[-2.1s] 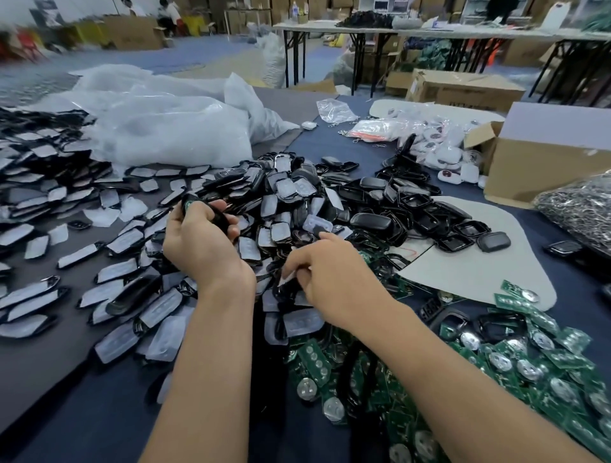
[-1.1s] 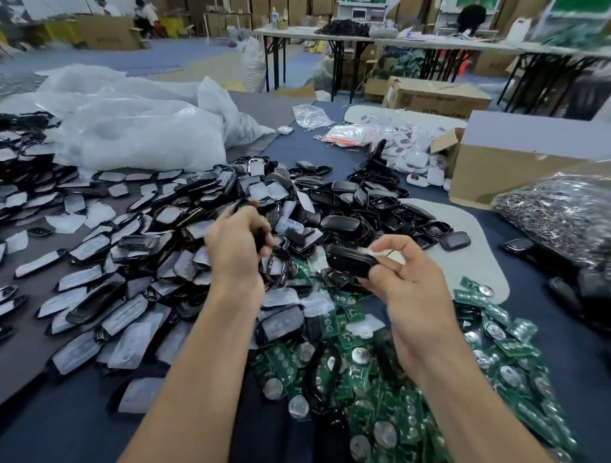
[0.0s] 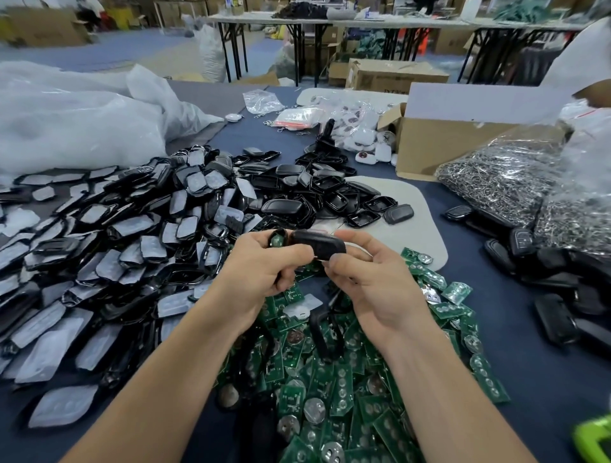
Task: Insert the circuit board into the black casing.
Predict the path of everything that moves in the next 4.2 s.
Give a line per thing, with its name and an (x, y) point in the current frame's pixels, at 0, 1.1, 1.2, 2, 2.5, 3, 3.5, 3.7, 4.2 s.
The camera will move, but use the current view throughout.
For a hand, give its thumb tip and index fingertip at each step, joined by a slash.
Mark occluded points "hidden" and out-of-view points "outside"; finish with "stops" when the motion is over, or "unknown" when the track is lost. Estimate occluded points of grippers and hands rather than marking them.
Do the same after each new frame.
black casing with circuit board: (278, 241) (287, 248) (288, 250) (289, 249) (293, 251) (292, 252) (294, 252) (294, 253) (286, 251)
black cover with silicone pad: (318, 244) (325, 250) (325, 252) (328, 252) (331, 252) (332, 256) (322, 253) (322, 254) (324, 260)
left hand: (312, 256)/(313, 253) (320, 252)/(315, 257) (318, 255)/(311, 266) (319, 265)/(327, 262) (322, 269)/(331, 262) (320, 270)/(327, 266) (323, 269)/(322, 278) (322, 273)/(316, 281) (310, 265)/(315, 266)
right hand: (325, 266)/(332, 238) (329, 255)/(327, 240) (338, 245)/(338, 232) (340, 248)/(337, 249) (348, 244)/(345, 246) (352, 238)/(341, 244) (339, 246)/(331, 256) (338, 247)/(331, 253) (332, 244)/(328, 243)

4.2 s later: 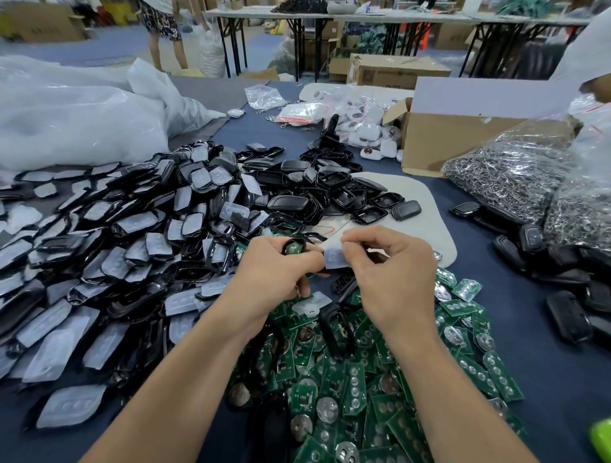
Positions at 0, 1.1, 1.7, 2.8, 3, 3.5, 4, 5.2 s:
black cover with silicone pad: (333, 258) (342, 256) (339, 258) (340, 257) (342, 257) (339, 247) stops
left hand: (318, 263)/(323, 263) (330, 258)/(327, 253) (322, 265)/(326, 248) (323, 253)/(327, 248) (327, 256)/(329, 251) (323, 244)/(327, 236) (326, 248)/(328, 239) (331, 247)/(335, 239)
right hand: (341, 241)/(338, 241) (343, 252)/(344, 233) (342, 253)/(345, 234) (345, 261)/(338, 246) (349, 260)/(349, 239) (344, 244)/(349, 235) (356, 244)/(361, 245) (341, 248)/(350, 232)

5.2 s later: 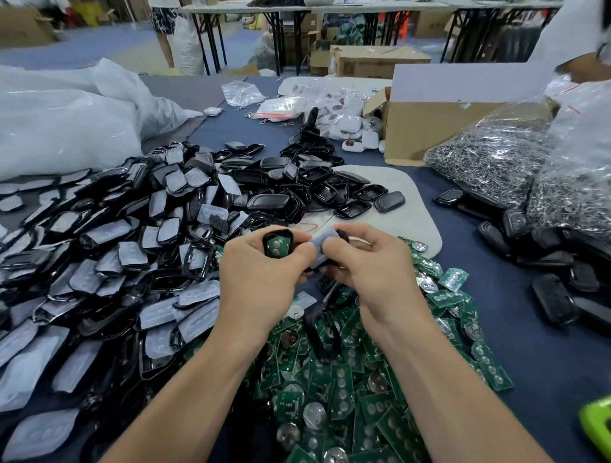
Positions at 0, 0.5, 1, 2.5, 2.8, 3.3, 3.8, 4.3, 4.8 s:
black casing with circuit board: (278, 244) (281, 247) (274, 250) (267, 241) (261, 240) (272, 253) (279, 244) (288, 252) (303, 249)
black cover with silicone pad: (325, 245) (324, 258) (315, 262) (313, 251) (304, 242) (318, 237) (315, 240) (298, 249) (308, 249)
left hand: (312, 245)/(315, 237) (317, 258)/(316, 235) (315, 257)/(306, 238) (307, 244)/(301, 257) (297, 243)/(295, 248) (278, 203)/(316, 232) (275, 223)/(299, 216) (290, 233)/(285, 221) (301, 266)/(302, 224)
right hand: (323, 246)/(331, 229) (327, 240)/(331, 233) (319, 259)/(321, 250) (312, 252)/(314, 247) (296, 264)/(306, 230) (305, 253)/(314, 229) (310, 256)/(312, 229) (296, 276)/(298, 247) (307, 273)/(309, 242)

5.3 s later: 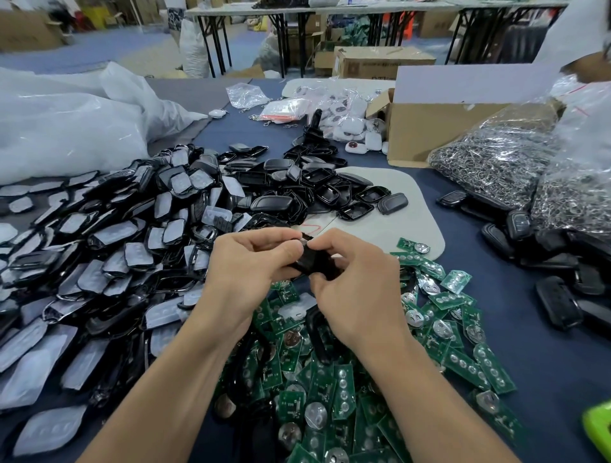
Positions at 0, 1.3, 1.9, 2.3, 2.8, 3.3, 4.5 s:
black casing with circuit board: (311, 259) (308, 254) (295, 248) (327, 242) (528, 271) stops
black cover with silicone pad: (315, 260) (312, 254) (297, 248) (327, 242) (528, 271) stops
black key fob casing: (271, 203) (271, 203) (271, 203) (271, 203) (271, 203) (261, 215) (333, 251)
left hand: (301, 247)/(306, 239) (311, 252)/(315, 228) (285, 220)/(315, 237) (273, 211)/(307, 224) (249, 233)/(242, 195) (242, 246)/(250, 228) (305, 281)/(307, 242)
right hand: (316, 277)/(302, 247) (314, 263)/(304, 244) (293, 258)/(289, 252) (329, 253)/(322, 263) (366, 246)/(355, 224) (286, 228)/(275, 211) (350, 253)/(336, 240)

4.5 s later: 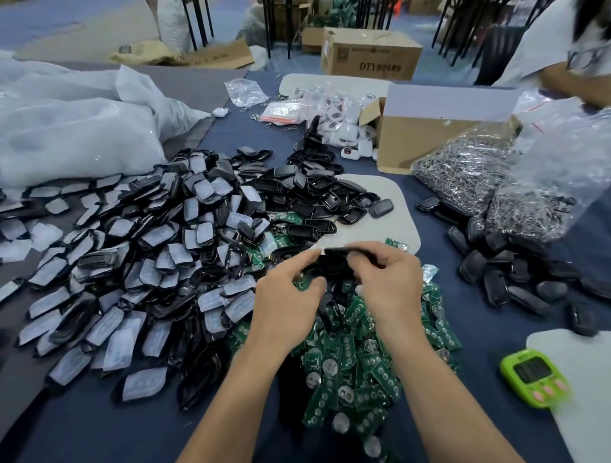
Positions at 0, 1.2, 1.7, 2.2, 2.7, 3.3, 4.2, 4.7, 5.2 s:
black key fob casing: (342, 256) (306, 290) (303, 295) (314, 300) (297, 306) (322, 303) (320, 306) (320, 317) (236, 314)
green circuit board: hidden (347, 285) (332, 294) (351, 295) (340, 294) (328, 302) (324, 306) (323, 317) (240, 314)
left hand: (319, 275)/(320, 246) (291, 259)/(321, 266) (299, 279)/(324, 273) (309, 292)/(316, 272) (316, 293)/(319, 283) (314, 307)/(316, 289) (319, 302)/(313, 294) (321, 313)/(314, 292) (232, 316)/(221, 299)
right hand: (353, 255)/(344, 248) (357, 282)/(347, 279) (339, 287)/(328, 294) (340, 304)/(348, 301) (343, 295)/(340, 286) (339, 294)/(338, 286) (335, 296)/(332, 294) (333, 309)/(325, 304) (287, 304)/(270, 290)

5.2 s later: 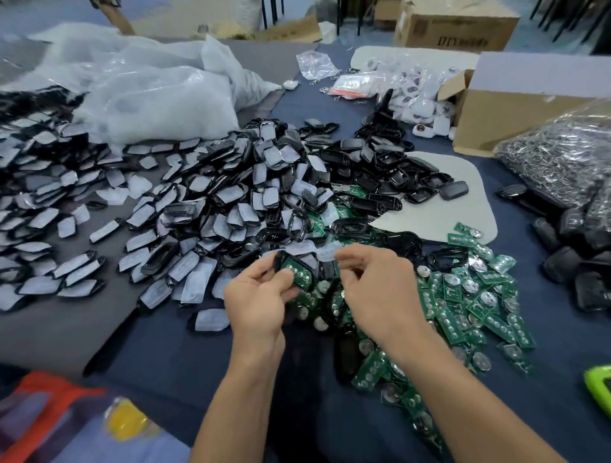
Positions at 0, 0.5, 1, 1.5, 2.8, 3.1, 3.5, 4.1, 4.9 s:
black key fob casing: (294, 271) (232, 269) (286, 267) (351, 301) (389, 287) (379, 294) (372, 292) (369, 288) (384, 290)
green circuit board: (297, 273) (235, 270) (287, 268) hidden hidden (375, 295) (372, 294) hidden hidden
black cover with silicone pad: hidden hidden (334, 258) (380, 271) (415, 277) (414, 289) (399, 299) (381, 287) (388, 290)
left hand: (290, 273)/(280, 256) (227, 271)/(214, 255) (277, 266)/(271, 250) (353, 293)/(373, 260) (402, 292)/(424, 269) (377, 287)/(403, 263) (369, 290)/(372, 260) (368, 289)/(371, 253) (385, 294)/(388, 269)
right hand: (344, 268)/(329, 253) (277, 268)/(275, 269) (340, 255)/(333, 251) (385, 265)/(380, 259) (406, 278)/(408, 264) (416, 291)/(404, 278) (400, 316)/(387, 290) (373, 312)/(376, 283) (375, 311)/(383, 283)

